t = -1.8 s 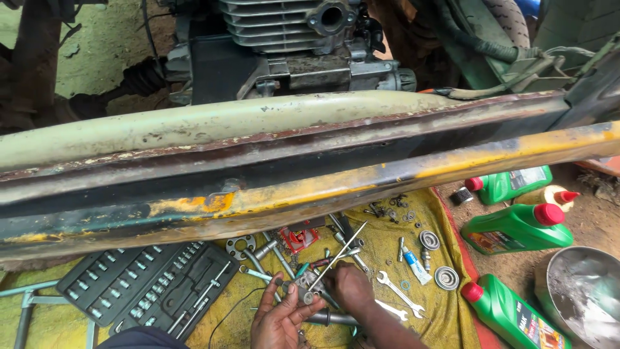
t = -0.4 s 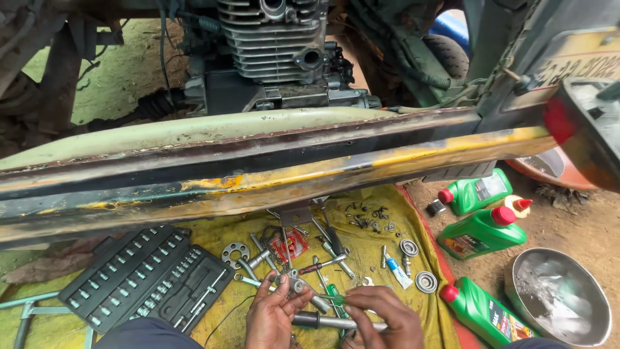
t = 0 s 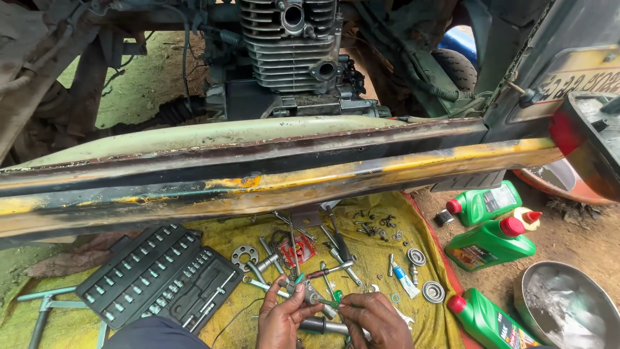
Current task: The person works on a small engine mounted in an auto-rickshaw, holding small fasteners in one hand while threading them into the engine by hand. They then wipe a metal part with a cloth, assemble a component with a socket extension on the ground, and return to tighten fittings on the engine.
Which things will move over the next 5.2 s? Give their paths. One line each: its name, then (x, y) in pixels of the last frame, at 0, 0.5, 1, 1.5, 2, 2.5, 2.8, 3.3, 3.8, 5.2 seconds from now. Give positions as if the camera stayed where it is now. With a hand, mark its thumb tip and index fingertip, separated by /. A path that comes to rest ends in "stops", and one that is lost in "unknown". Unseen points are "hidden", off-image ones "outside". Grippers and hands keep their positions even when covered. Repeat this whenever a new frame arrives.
small green screwdriver: (334, 305) (338, 311) (333, 322) (339, 331) (335, 337) (337, 338) (331, 332) (337, 339) (340, 345) (347, 336)
left hand: (297, 284)/(285, 279) (302, 288)/(286, 278) (310, 291)/(287, 272) (311, 295)/(289, 270) (310, 300)/(292, 275) (312, 301)/(297, 274) (311, 301)/(297, 274) (311, 301)/(300, 275) (318, 306)/(306, 279) (317, 300)/(294, 268)
right hand: (344, 319)/(343, 312) (336, 320)/(337, 317) (336, 320)/(333, 316) (335, 326)/(328, 321) (330, 321)/(325, 318) (334, 319)/(324, 321) (330, 330)/(331, 323) (325, 334)/(332, 326) (337, 326)/(328, 338) (331, 334)/(333, 322)

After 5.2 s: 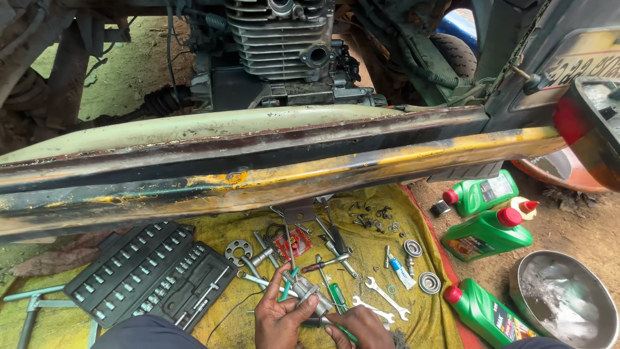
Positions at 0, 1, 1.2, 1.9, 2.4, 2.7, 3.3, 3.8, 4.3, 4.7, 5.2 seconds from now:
metal cam chain tensioner: (307, 293) (307, 292) (309, 293) (309, 294) (308, 294) (309, 295) (311, 300) (325, 244) (325, 209) (343, 133) (356, 53)
left hand: (313, 296)/(288, 263) (318, 300)/(299, 269) (317, 300)/(298, 268) (316, 301)/(300, 273) (314, 301)/(302, 274) (314, 303)/(302, 274) (315, 306)/(303, 274) (333, 256)/(315, 206) (343, 207)/(316, 157) (365, 134)/(332, 73) (292, 69)/(279, 23)
right hand: (328, 329)/(330, 318) (337, 319)/(331, 322) (329, 326)/(329, 314) (339, 318)/(329, 327) (336, 320)/(328, 323) (339, 323)/(332, 326) (339, 331)/(336, 328) (350, 281)/(346, 256) (351, 239)/(341, 215) (368, 181)/(367, 160) (381, 68)/(370, 65)

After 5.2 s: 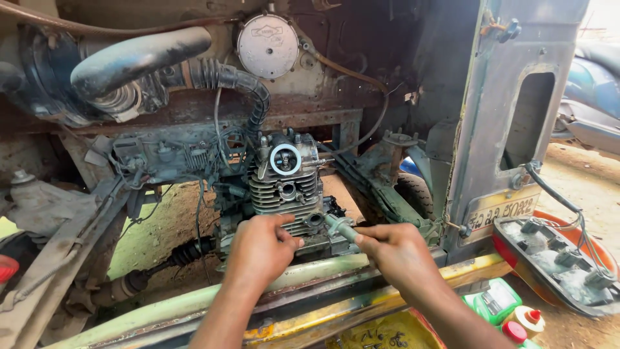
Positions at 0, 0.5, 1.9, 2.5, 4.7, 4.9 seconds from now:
metal cam chain tensioner: (341, 228) (331, 229) (320, 232) (320, 235) outside outside
left hand: (302, 243)/(292, 215) (307, 257)/(297, 239) (315, 244)/(303, 233) (309, 243)/(303, 235) outside outside
right hand: (357, 238)/(351, 233) (344, 236)/(345, 237) (328, 239)/(332, 237) (332, 244)/(337, 241) outside outside

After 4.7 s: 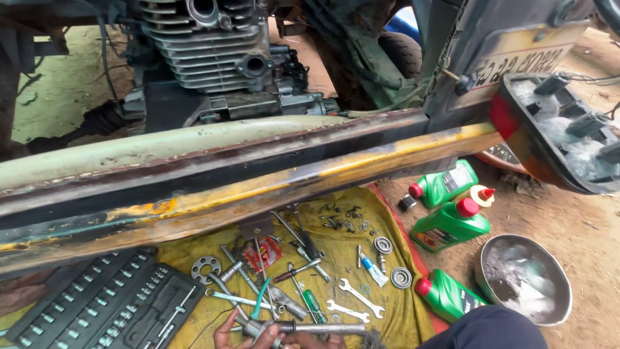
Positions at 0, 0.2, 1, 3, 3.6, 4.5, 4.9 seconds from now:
metal cam chain tensioner: (256, 330) (260, 326) (263, 325) (265, 323) (269, 323) (267, 326) (273, 322)
left hand: (271, 326)/(239, 312) (274, 323)/(243, 310) (274, 322)/(247, 307) (273, 328)/(254, 310) (276, 324)/(257, 306) (274, 324)/(256, 307) (279, 321)/(260, 304)

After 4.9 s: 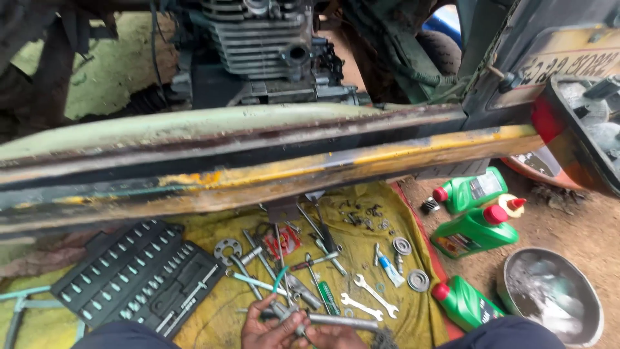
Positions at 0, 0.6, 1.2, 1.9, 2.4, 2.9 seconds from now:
metal cam chain tensioner: (286, 314) (278, 305) (282, 305) (303, 286) (303, 64) (284, 65)
left hand: (291, 314)/(274, 296) (267, 294)/(272, 293) (270, 293)/(277, 294) (329, 280)/(295, 260) (216, 49)/(195, 29) (194, 66)/(189, 66)
right hand: (309, 331)/(304, 325) (318, 323)/(321, 327) (326, 311)/(323, 313) unknown

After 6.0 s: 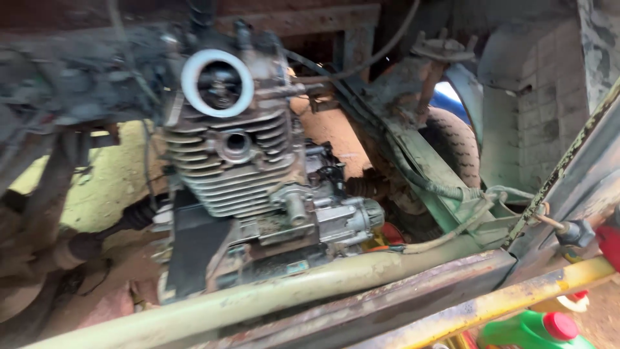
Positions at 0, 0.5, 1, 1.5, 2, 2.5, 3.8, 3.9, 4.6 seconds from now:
small steel bolt: hidden hidden hidden (324, 234) (325, 221) (325, 219) hidden hidden hidden

